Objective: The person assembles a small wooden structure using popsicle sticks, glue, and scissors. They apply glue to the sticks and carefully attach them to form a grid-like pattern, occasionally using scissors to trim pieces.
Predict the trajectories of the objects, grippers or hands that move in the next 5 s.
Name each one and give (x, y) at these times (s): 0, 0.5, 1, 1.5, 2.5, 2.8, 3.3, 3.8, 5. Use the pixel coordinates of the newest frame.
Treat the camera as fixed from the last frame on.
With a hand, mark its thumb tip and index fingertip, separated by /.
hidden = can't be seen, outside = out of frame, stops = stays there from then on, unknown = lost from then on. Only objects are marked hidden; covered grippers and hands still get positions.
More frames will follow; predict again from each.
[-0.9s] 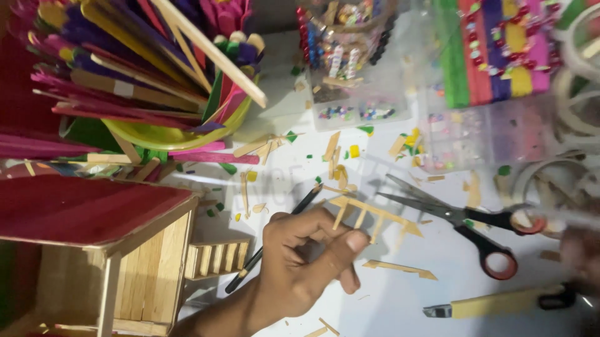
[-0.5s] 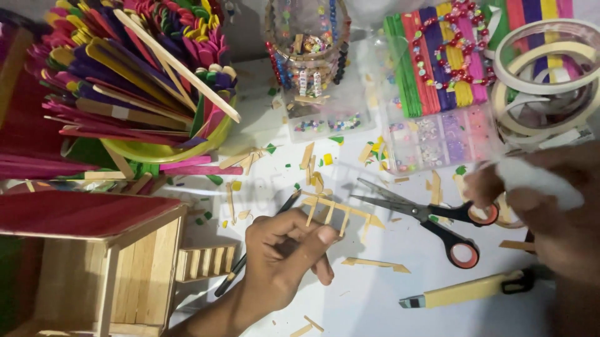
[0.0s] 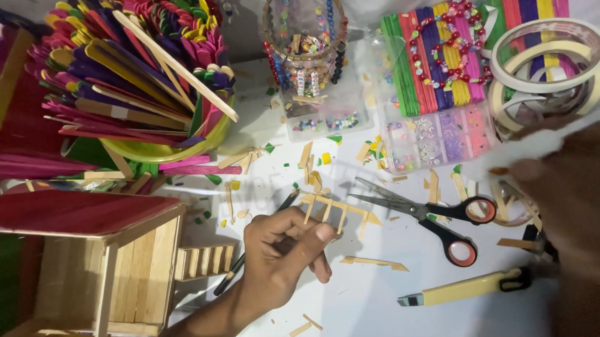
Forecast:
small white glue bottle: (527, 150) (463, 130) stops
thin wooden strip with angled ends: (374, 262) (374, 262) (374, 262) (372, 264) (431, 238) (396, 221) (386, 231) (389, 197) (343, 207)
left hand: (329, 228)/(324, 250) (329, 228)/(327, 248) (326, 226)/(321, 250) (325, 225)/(318, 250) (332, 236)/(328, 257) (334, 238)/(336, 251) (331, 236)/(323, 259) (329, 234)/(329, 254) (335, 238)/(334, 254)
right hand: (508, 157)/(504, 140) (451, 144)/(488, 122) (472, 243)/(478, 221) (396, 264)/(403, 265) (508, 237)/(469, 234) (450, 248)/(452, 243) (439, 242)/(438, 228) (433, 210)/(432, 200) (375, 217)/(380, 208)

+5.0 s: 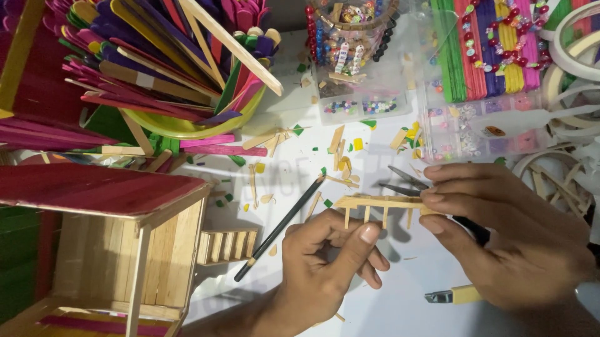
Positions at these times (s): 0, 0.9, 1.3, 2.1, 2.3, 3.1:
wooden ladder frame with rungs: (377, 210) (377, 211) (379, 212) (382, 217) (384, 219) (394, 220)
thin wooden strip with angled ends: (384, 199) (382, 199) (381, 201) (382, 208) (385, 211) (397, 210)
left hand: (372, 233)/(368, 249) (371, 232)/(373, 241) (373, 233)/(372, 244) (376, 238)/(379, 241) (378, 238)/(382, 241) (372, 231)/(358, 188)
right hand: (419, 212)/(424, 203) (419, 208)/(422, 199) (418, 207)/(421, 203) (423, 209)/(428, 200) (426, 209)/(428, 194) (437, 213)/(439, 198)

